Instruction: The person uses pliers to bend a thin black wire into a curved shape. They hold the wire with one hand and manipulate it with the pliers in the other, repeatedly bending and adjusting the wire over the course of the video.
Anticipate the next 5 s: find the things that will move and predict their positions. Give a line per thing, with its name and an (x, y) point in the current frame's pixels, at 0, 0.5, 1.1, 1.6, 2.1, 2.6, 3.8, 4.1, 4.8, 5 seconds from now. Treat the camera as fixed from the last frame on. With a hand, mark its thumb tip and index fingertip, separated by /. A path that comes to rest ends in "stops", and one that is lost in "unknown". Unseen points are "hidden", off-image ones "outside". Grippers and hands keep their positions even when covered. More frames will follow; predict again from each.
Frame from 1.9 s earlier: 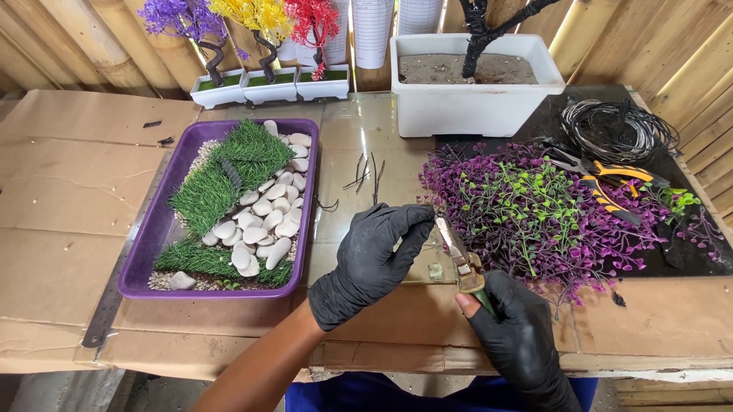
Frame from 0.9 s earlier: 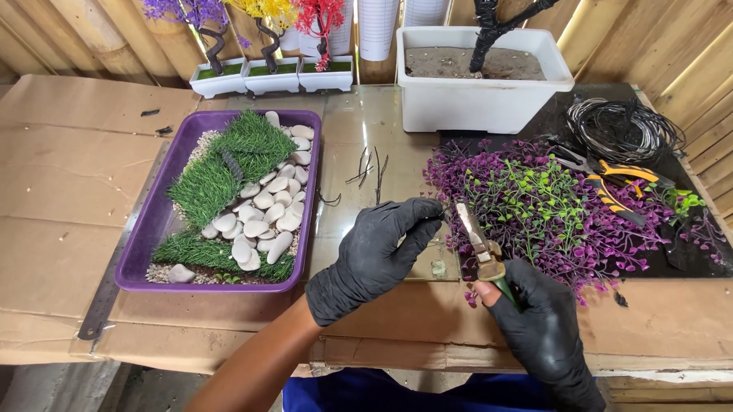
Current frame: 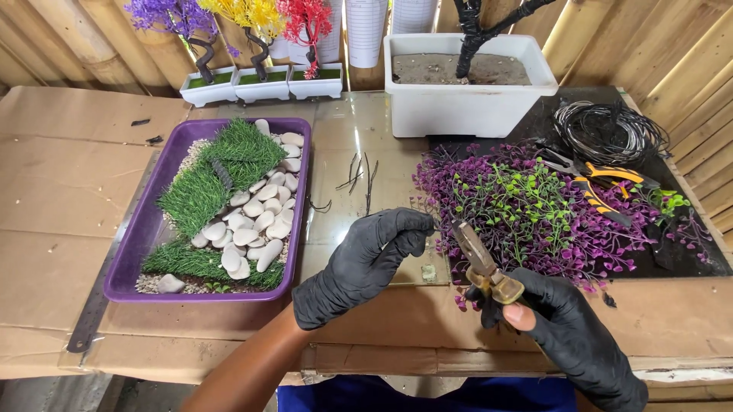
green-handled combination pliers: (498, 286) (484, 291) (467, 295) (467, 286) (468, 287) (468, 284) (488, 282) (485, 279) (476, 295) (477, 295)
left hand: (411, 237)/(430, 222) (419, 235)/(429, 219) (424, 238)/(435, 225) (415, 232)/(426, 230) (418, 228)/(421, 218) (412, 230)/(425, 211) (426, 234)/(430, 224) (422, 231)/(425, 221) (416, 225)/(415, 228) (412, 226)/(414, 226)
right hand: (502, 305)/(478, 282) (491, 304)/(474, 321) (471, 309)/(446, 305) (462, 301)/(489, 320) (465, 307)/(461, 305) (462, 298)/(488, 313) (479, 301)/(507, 310) (478, 297)/(491, 292) (471, 314)/(498, 331) (470, 313)/(491, 325)

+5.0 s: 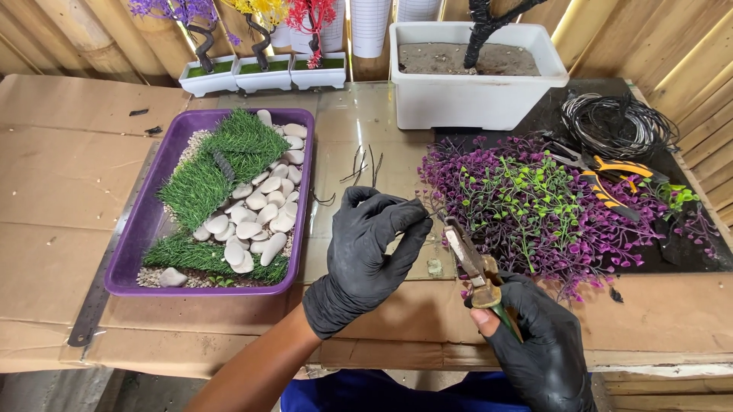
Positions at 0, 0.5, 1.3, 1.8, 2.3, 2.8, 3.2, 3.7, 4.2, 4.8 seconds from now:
green-handled combination pliers: (484, 290) (478, 284) (479, 283) (476, 285) (479, 278) (478, 274) (474, 276) (473, 272) (473, 275) (483, 277)
right hand: (477, 307)/(498, 319) (473, 302)/(481, 305) (476, 301)/(474, 296) (471, 303)/(473, 298) (472, 294)/(470, 284) (469, 289)/(500, 304) (466, 290)/(471, 294) (466, 290)/(488, 301) (468, 290)/(491, 305) (477, 293)/(483, 297)

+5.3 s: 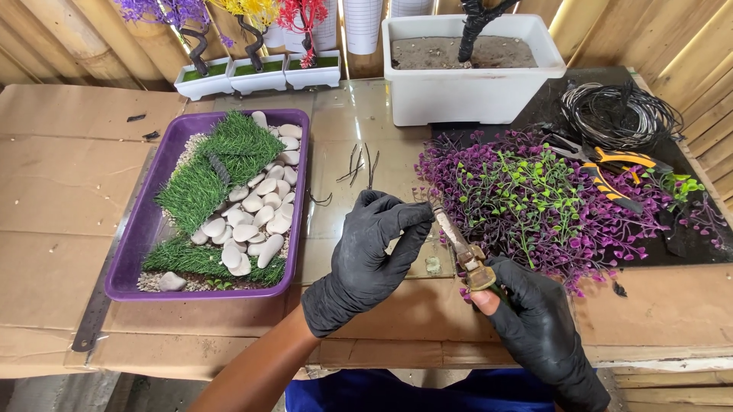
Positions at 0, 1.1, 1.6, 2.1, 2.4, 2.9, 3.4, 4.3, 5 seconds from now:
green-handled combination pliers: (479, 274) (476, 271) (484, 272) (490, 282) (491, 288) (487, 280) (483, 279) (482, 285) (486, 285)
right hand: (477, 289)/(472, 288) (470, 287)/(485, 297) (477, 289)/(473, 284) (490, 296)/(481, 299) (499, 302)/(467, 295) (484, 298)/(483, 297) (480, 297)/(491, 304) (478, 302)/(481, 298) (485, 302)/(484, 301)

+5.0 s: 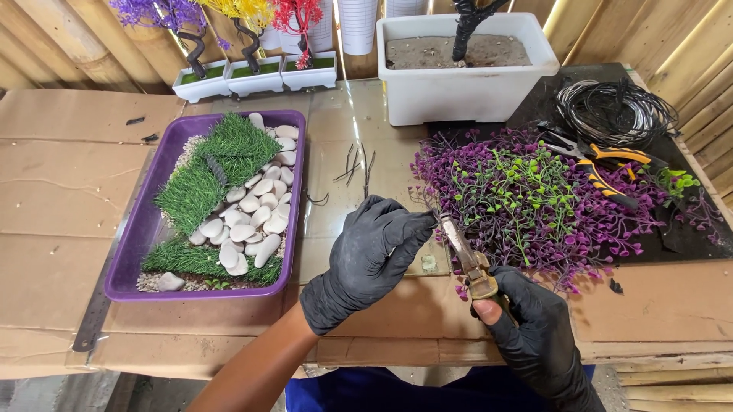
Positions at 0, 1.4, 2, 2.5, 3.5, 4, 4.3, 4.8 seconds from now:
left hand: (419, 232)/(430, 220) (417, 227)/(423, 215) (414, 226)/(420, 207) (414, 223)/(422, 210) (417, 225)/(427, 213) (416, 223)/(421, 219) (416, 223)/(424, 211) (421, 228)/(429, 214)
right hand: (480, 299)/(480, 298) (468, 291)/(492, 305) (479, 284)/(497, 295) (471, 288)/(475, 283) (472, 292)/(481, 302) (464, 292)/(481, 296) (479, 286)/(473, 278) (479, 290)/(485, 303)

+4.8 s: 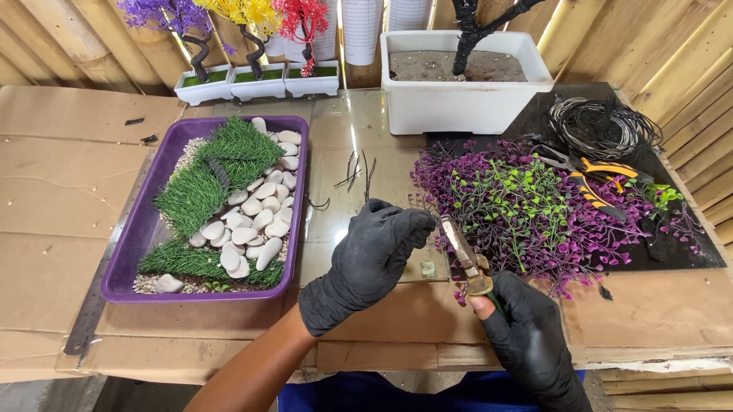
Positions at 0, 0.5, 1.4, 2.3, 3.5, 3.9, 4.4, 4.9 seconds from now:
green-handled combination pliers: (478, 280) (494, 276) (494, 290) (489, 283) (453, 298) (446, 292) (447, 290) (462, 289)
thin black wire piece: (433, 223) (431, 223) (441, 232) (439, 228) (412, 210) (412, 215) (411, 221) (417, 224)
left hand: (423, 234)/(431, 220) (424, 230)/(432, 218) (399, 253)/(439, 234) (422, 243)/(441, 226) (398, 210)/(400, 200) (409, 218)/(413, 210) (412, 223)/(414, 217) (414, 225)/(418, 219)
right hand: (477, 296)/(483, 308) (489, 293)/(484, 285) (493, 303)/(486, 311) (484, 298)/(490, 304) (462, 316)/(439, 334) (452, 311)/(428, 291) (445, 308)/(434, 298) (460, 306)/(450, 298)

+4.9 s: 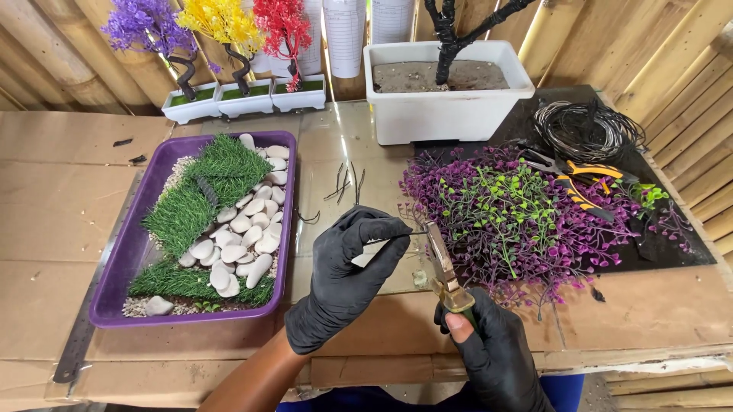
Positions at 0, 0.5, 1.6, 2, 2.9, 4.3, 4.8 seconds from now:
green-handled combination pliers: (454, 296) (461, 297) (468, 290) (477, 289) (481, 293) (464, 298) (467, 294)
thin black wire piece: (403, 235) (402, 241) (421, 230) (423, 232) (426, 235) (330, 200) (330, 200)
short curved black wire piece: (308, 219) (308, 219) (308, 219) (308, 219) (308, 219) hidden (318, 188)
left hand: (401, 236)/(404, 230) (409, 247)/(413, 234) (395, 248)/(421, 230) (399, 247)/(423, 228) (400, 253)/(426, 236) (336, 178)/(321, 182) (316, 193)/(318, 193)
right hand: (452, 314)/(443, 306) (456, 313)/(452, 303) (466, 310)/(462, 301) (473, 305)/(464, 291) (476, 309)/(475, 292) (461, 319)/(468, 310) (470, 313)/(461, 308)

